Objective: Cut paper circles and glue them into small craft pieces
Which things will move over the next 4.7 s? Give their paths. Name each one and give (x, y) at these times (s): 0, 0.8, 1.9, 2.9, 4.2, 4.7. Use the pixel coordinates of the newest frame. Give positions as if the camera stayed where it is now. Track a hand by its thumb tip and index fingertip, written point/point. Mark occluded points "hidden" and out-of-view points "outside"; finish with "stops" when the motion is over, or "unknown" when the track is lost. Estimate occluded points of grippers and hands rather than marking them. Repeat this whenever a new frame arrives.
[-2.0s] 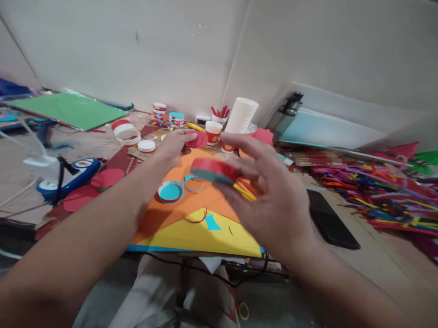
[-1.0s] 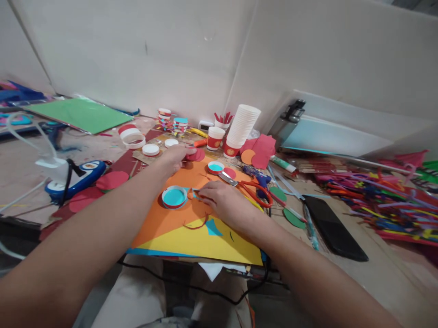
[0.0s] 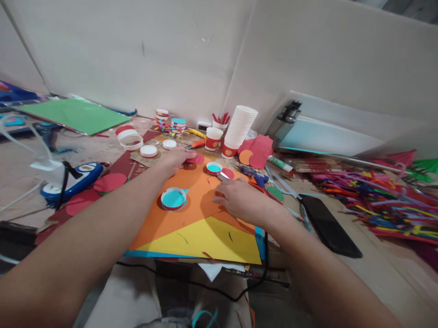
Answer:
shallow red cup base with blue lining: (214, 169) (219, 169) (212, 184) stops
red paper circle: (196, 159) (201, 162) (195, 164) (207, 160) (212, 152) (213, 155)
yellow-handled scissors: (225, 177) (225, 177) (225, 177) (235, 186) (240, 174) (240, 174)
left hand: (198, 155)/(195, 154) (203, 157)/(199, 155) (203, 162)/(202, 158) (208, 161)/(206, 157) (219, 150)/(217, 148) (220, 152)/(219, 152)
right hand: (215, 200)/(221, 204) (222, 177)/(222, 176) (224, 178)/(225, 159) (242, 194)/(238, 182) (227, 175)/(227, 171) (226, 177)/(229, 178)

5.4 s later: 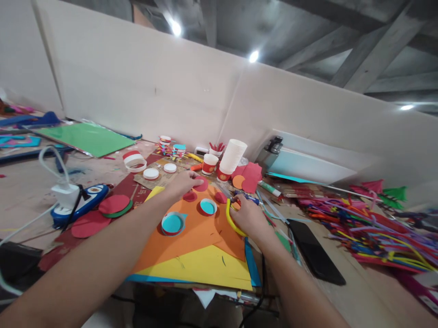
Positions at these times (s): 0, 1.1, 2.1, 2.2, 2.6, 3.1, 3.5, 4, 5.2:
red paper circle: (201, 184) hidden hidden hidden hidden (190, 193) (192, 183) (217, 197) (221, 192)
yellow-handled scissors: (230, 206) (242, 232) stops
left hand: (204, 183)/(201, 182) (213, 185)/(207, 194) (220, 183)/(216, 194) (223, 184)/(221, 194) (215, 177)/(215, 185) (191, 201)/(190, 193) (196, 187)/(193, 183) (220, 178)/(228, 195) (224, 191)/(229, 186)
right hand: (232, 206)/(233, 201) (211, 208)/(214, 190) (218, 207)/(221, 185) (216, 208)/(221, 184) (217, 202)/(222, 187) (217, 202)/(223, 189) (218, 201)/(225, 186) (214, 206)/(223, 183) (216, 201)/(222, 182)

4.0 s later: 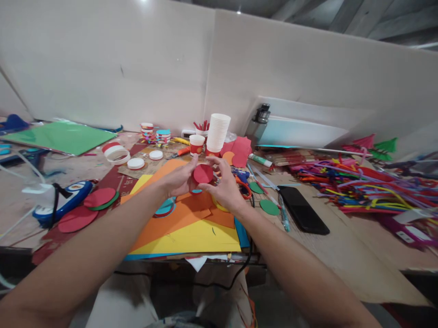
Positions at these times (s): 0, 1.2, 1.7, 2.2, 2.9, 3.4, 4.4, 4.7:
shallow red cup base with blue lining: (196, 190) (196, 190) (196, 190) (196, 190) (196, 190) (201, 177) (184, 188) (184, 188)
red paper circle: (202, 174) (205, 169) (205, 171) (191, 155) (178, 148) (176, 153) (183, 149) (183, 156)
red paper circle: (204, 174) (206, 169) (206, 171) (191, 155) (179, 148) (177, 153) (184, 149) (182, 156)
yellow-handled scissors: (220, 205) (220, 205) (220, 205) (220, 205) (204, 180) (195, 166) (201, 179) (201, 179)
red-handled scissors: hidden (245, 190) (245, 190) (227, 181) (210, 172) stops
left hand: (202, 155)/(214, 170) (205, 167)/(213, 162) (205, 171)/(212, 166) (188, 148)/(193, 152) (173, 140)/(175, 142) (181, 148)/(181, 145) (180, 145)/(183, 145) (184, 157)/(189, 148)
right hand: (199, 183)/(205, 159) (201, 178)/(205, 159) (202, 181)/(205, 162) (228, 182)/(230, 180) (215, 179)/(209, 168) (207, 173)/(202, 167) (225, 163)/(224, 161) unknown

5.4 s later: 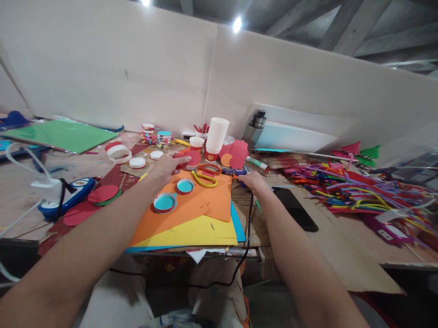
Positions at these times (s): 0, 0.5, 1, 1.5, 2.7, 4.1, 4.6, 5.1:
blue hot glue gun: (236, 172) (247, 161) (229, 153) (219, 161) (221, 160) (214, 163) (220, 159) (220, 160)
left hand: (194, 160)/(186, 157) (189, 164)/(188, 158) (194, 164)/(191, 161) (199, 165)/(195, 164) (198, 165)/(195, 162) stops
right hand: (236, 178)/(241, 181) (242, 170)/(242, 167) (227, 167)/(228, 163) (218, 174)/(215, 163) (220, 173)/(218, 162) (214, 176)/(211, 165) (220, 171)/(219, 162) (220, 172)/(218, 165)

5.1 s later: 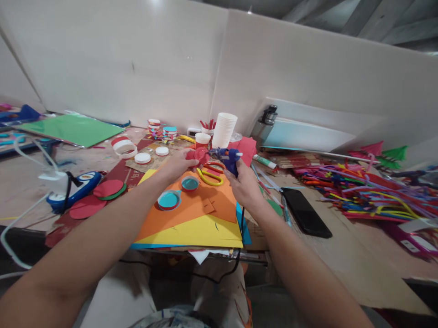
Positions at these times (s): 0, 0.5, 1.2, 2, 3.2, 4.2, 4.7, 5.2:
red paper circle: (200, 157) (199, 159) (200, 155) (199, 153) (200, 154) (198, 155) (201, 159) (209, 163)
red paper circle: (192, 157) (193, 159) (192, 156) (191, 154) (192, 155) (190, 156) (192, 158) (199, 163)
blue hot glue gun: (227, 158) (221, 160) (230, 156) (220, 162) (228, 157) (249, 163) (238, 170) hidden
left hand: (201, 163)/(201, 158) (203, 165)/(202, 160) (200, 163)/(201, 157) (200, 163)/(202, 158) (200, 162)/(201, 156) (198, 164)/(197, 156) (202, 165)/(199, 160) (207, 170)/(207, 164)
right hand: (226, 170)/(224, 163) (220, 173)/(218, 163) (228, 169)/(226, 161) (221, 175)/(217, 165) (227, 170)/(226, 161) (245, 169)/(243, 170) (239, 173)/(241, 175) (227, 157)/(221, 160)

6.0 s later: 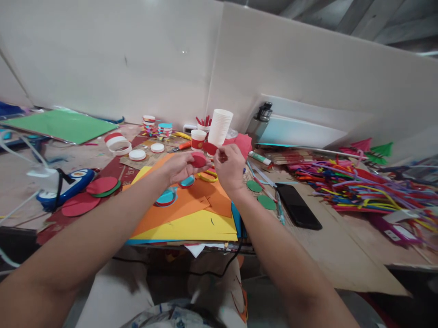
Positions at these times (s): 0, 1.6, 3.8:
shallow red cup base with blue lining: (187, 181) (187, 181) (188, 150)
red paper circle: (199, 160) (206, 160) (206, 185)
red paper circle: (197, 160) (204, 160) (206, 185)
left hand: (200, 161)/(206, 153) (211, 159)/(207, 159) (193, 150)/(190, 146)

